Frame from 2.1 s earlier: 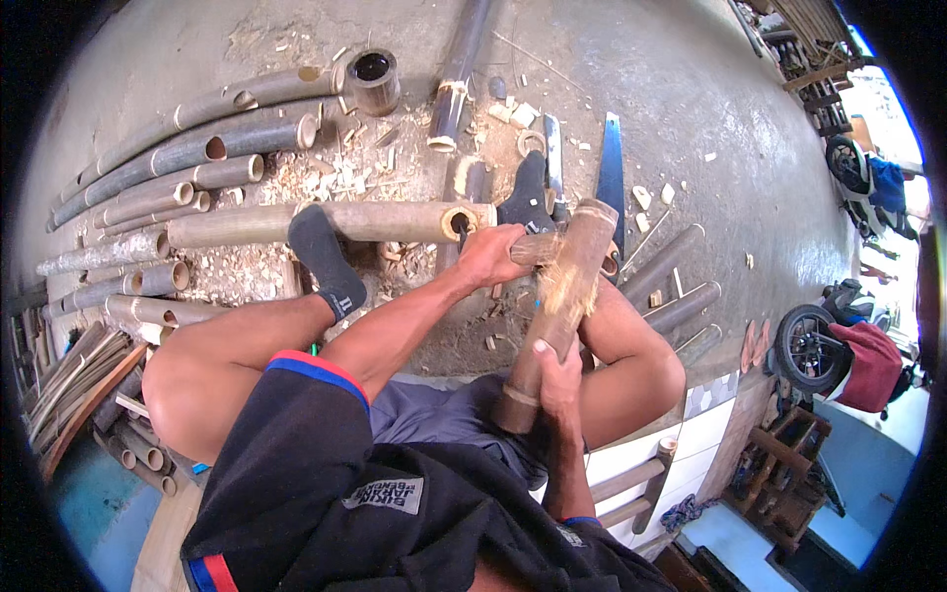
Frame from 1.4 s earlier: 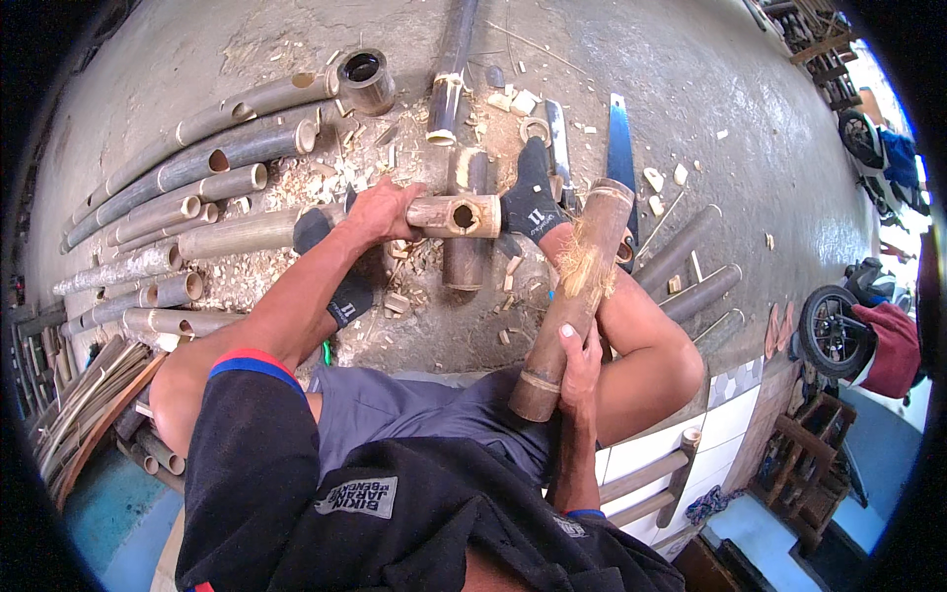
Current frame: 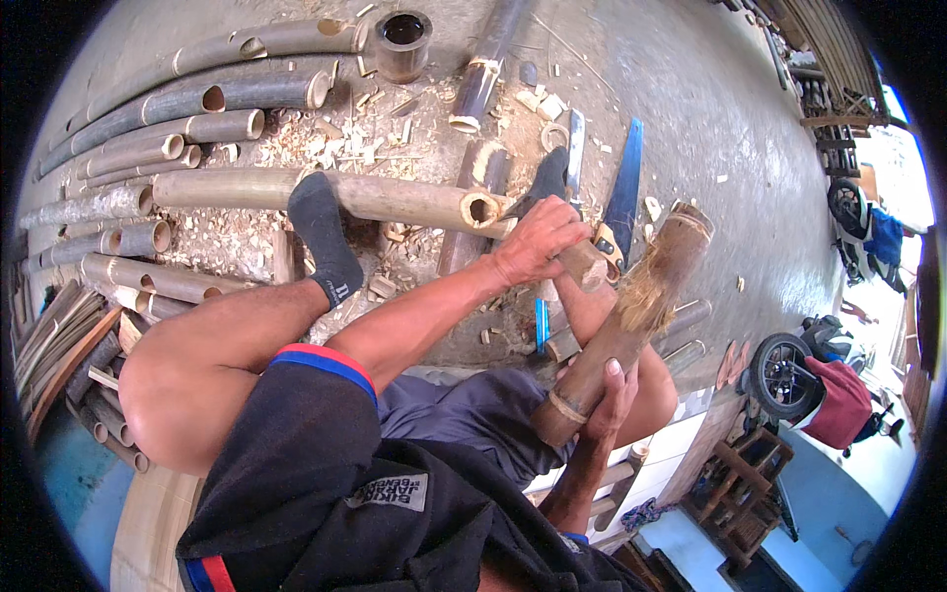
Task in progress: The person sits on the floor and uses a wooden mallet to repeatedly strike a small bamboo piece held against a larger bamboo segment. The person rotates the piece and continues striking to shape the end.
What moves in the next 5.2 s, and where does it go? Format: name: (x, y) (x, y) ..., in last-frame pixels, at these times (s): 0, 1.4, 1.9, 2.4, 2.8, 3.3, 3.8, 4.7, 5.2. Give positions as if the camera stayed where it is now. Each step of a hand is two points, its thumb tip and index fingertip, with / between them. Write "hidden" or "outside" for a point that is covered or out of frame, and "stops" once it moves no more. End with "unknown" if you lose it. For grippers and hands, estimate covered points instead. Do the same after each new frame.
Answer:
frayed bamboo mallet: (627, 323) (618, 302) (601, 279) (672, 303) (686, 297) (745, 342) (629, 280) (596, 275) (594, 304)
wooden-handled chisel: (567, 249) (563, 222) (553, 215) (568, 228) (557, 221) (554, 205) (555, 199) (531, 217) (504, 134)
left hand: (568, 255)/(585, 234) (555, 227)/(567, 203) (548, 221)/(562, 193) (566, 231)/(579, 206) (550, 226)/(565, 200) (546, 211)/(560, 182) (540, 205)/(555, 177) (525, 230)/(543, 208) (518, 158)/(502, 134)
right hand: (616, 363)/(612, 339) (589, 350)/(600, 317) (565, 334)/(604, 305) (633, 346)/(657, 322) (641, 347)/(657, 318) (648, 342)/(660, 303) (587, 310)/(604, 289) (568, 314)/(598, 286) (571, 334)/(588, 308)

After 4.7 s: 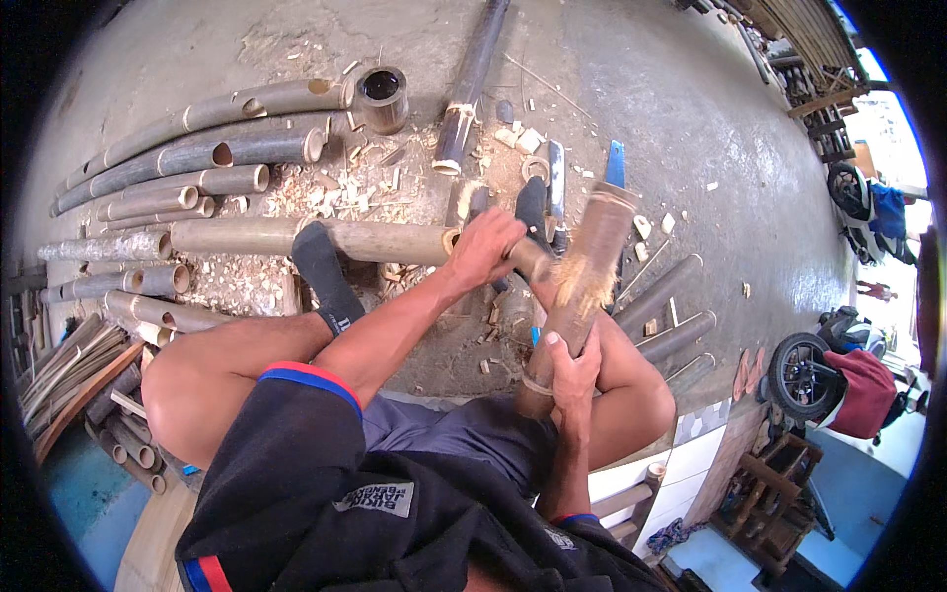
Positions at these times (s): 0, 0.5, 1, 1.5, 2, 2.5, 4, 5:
frayed bamboo mallet: (579, 296) (580, 324) (582, 315) (557, 307) (553, 283) (567, 207) (359, 70) (431, 209)
wooden-handled chisel: (515, 249) (474, 174) (401, 188) (404, 207) (413, 207) (420, 209) (413, 223) (424, 245)
left hand: (511, 261)/(524, 239) (489, 194)/(472, 173) (429, 185)/(409, 179) (428, 201)/(423, 210) (437, 202)/(431, 211) (451, 210)/(444, 207) (433, 215)/(429, 219) (430, 217)/(427, 218)
right hand: (553, 335)/(583, 307) (558, 355)/(577, 330) (556, 365)/(573, 328) (526, 364)/(557, 321) (525, 352)/(566, 300) (518, 301)/(580, 220) (418, 181)/(445, 78) (452, 248)/(430, 167)

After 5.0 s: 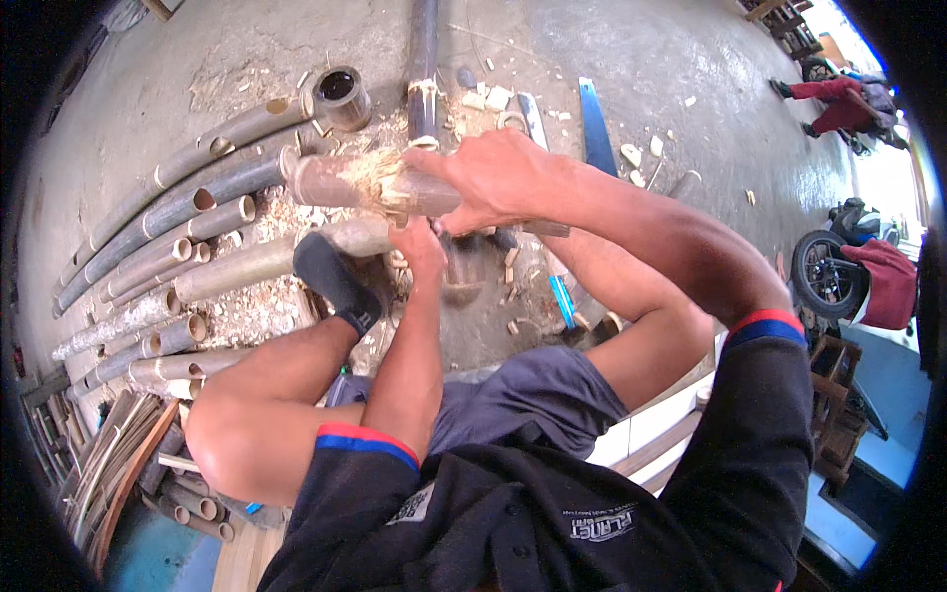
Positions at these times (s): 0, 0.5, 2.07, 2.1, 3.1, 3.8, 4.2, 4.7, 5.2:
frayed bamboo mallet: (407, 185) (313, 154) (559, 277) (558, 278) (542, 272) (534, 265) (404, 325) (403, 306) (396, 297)
wooden-handled chisel: (414, 225) (399, 222) (440, 162) (444, 166) (383, 138) (397, 176) (399, 192) (400, 192) (408, 193)
left hand: (412, 197)/(410, 198) (416, 204)/(415, 206) (453, 185)/(441, 158) (441, 195)/(434, 164) (407, 142)/(382, 135) (425, 174)/(409, 163) (430, 180)/(411, 167) (432, 183)/(413, 171) (437, 185)/(419, 169)
right hand: (439, 217)/(394, 146) (387, 203)/(351, 113) (561, 304)/(560, 278) (559, 303)/(556, 279) (543, 301)/(544, 275) (520, 332)/(548, 274) (452, 402)/(456, 317) (455, 396)/(461, 307) (456, 402)/(462, 302)

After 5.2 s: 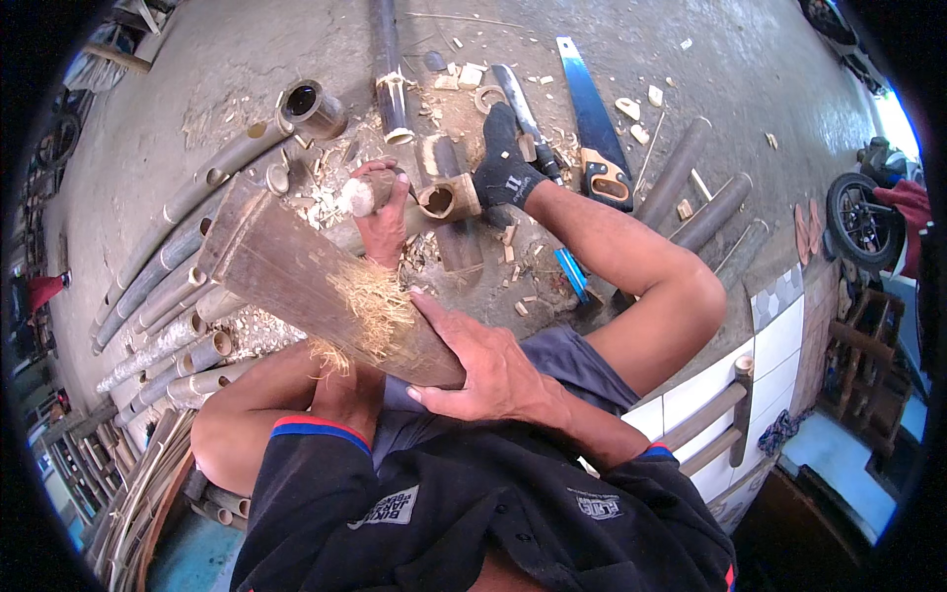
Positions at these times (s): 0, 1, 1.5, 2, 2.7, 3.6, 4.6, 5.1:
frayed bamboo mallet: (352, 296) (377, 250) (313, 278) (271, 378) (342, 297) (253, 330) (253, 361) (371, 243)
wooden-handled chisel: (377, 189) (397, 184) (388, 202) (378, 208) (368, 189) (375, 194) (375, 195) (408, 188)
left hand: (405, 176)/(384, 164) (413, 192)/(395, 177) (407, 199)/(387, 183) (407, 200)/(387, 184) (388, 183)/(369, 169) (404, 188)/(386, 171) (400, 193)/(385, 175) (424, 188)/(418, 170)
right hand: (425, 395)/(421, 293) (400, 364)/(410, 267) (368, 377)/(371, 274) (370, 371)/(361, 272) (400, 379)/(398, 289) (345, 357)/(342, 256) (337, 372)/(317, 279) (408, 313)/(429, 226)

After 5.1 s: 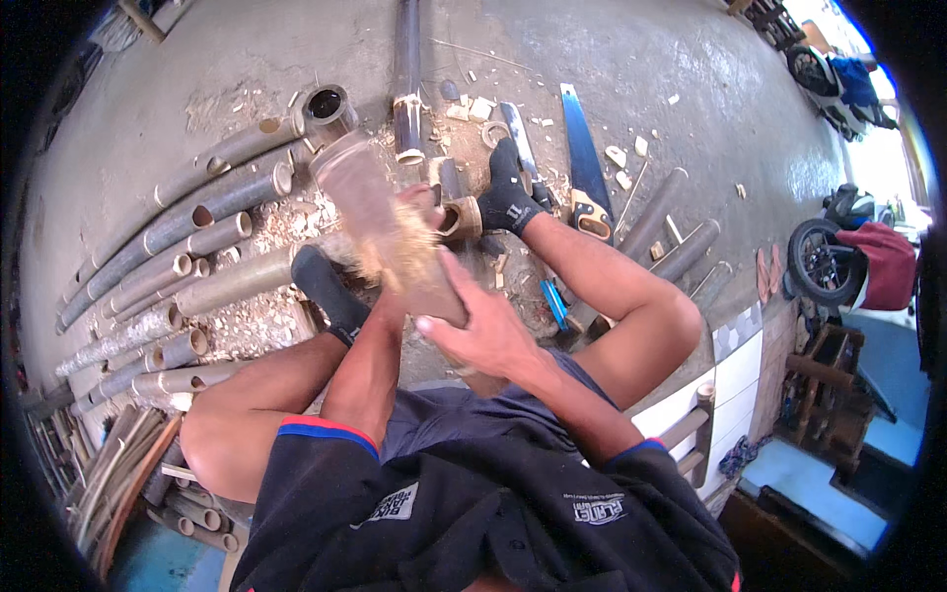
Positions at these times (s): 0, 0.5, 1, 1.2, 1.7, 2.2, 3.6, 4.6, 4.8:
frayed bamboo mallet: (397, 252) (605, 263) (621, 246) (627, 251) (579, 268) (559, 207) (552, 169) stops
wooden-handled chisel: (422, 207) (516, 232) (505, 226) (508, 225) (516, 227) (432, 180) (469, 272) (470, 260) (461, 258)
left hand: (438, 209)/(433, 192) (511, 239)/(528, 210) (499, 232)/(508, 205) (496, 229)/(507, 205) (499, 227)/(514, 207) (415, 188)/(420, 160) (396, 262)/(391, 214) stops
right hand: (429, 321)/(452, 244) (595, 318)/(616, 280) (597, 309)/(618, 271) (583, 312)/(605, 273) (569, 306)/(588, 271) (558, 216)/(577, 188) (464, 285)/(473, 261) (462, 272)/(473, 254) (457, 275)/(472, 261)

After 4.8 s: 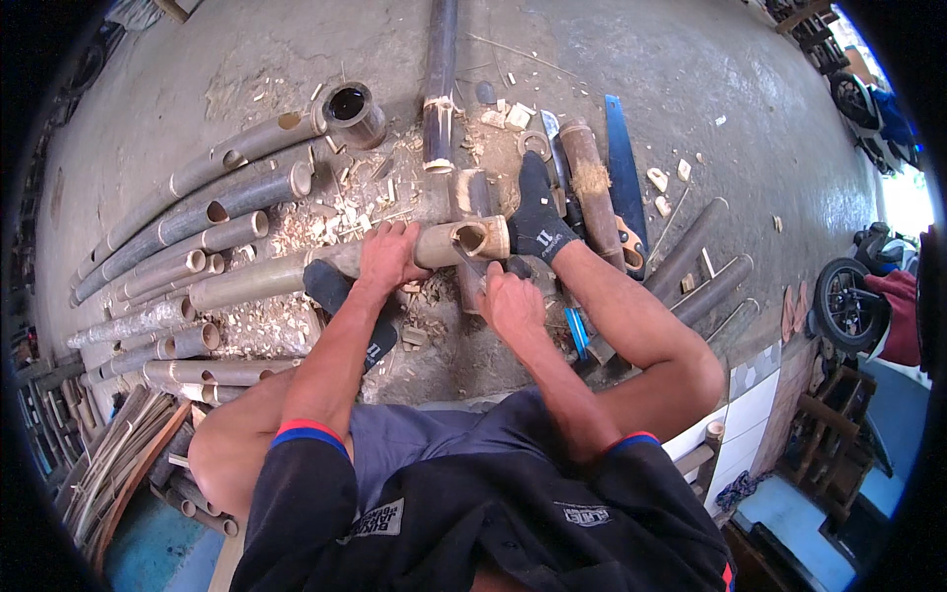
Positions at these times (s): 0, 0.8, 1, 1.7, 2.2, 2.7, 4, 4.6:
wooden-handled chisel: (487, 278) (492, 295) (523, 307) (476, 305) (516, 283) (487, 296) (435, 287) (491, 295)
left hand: (423, 275)/(417, 230) (427, 276)/(422, 227) (431, 276)/(423, 229) (469, 283)/(457, 234) (499, 265)/(460, 235) (472, 285)/(447, 238) (448, 260)/(444, 234) (483, 276)/(456, 232)
right hand: (481, 296)/(498, 282) (474, 296)/(483, 280) (503, 315)/(512, 286) (459, 309)/(469, 295) (510, 296)/(514, 285) (483, 311)/(492, 299) (440, 245)/(435, 253) (472, 302)/(480, 286)

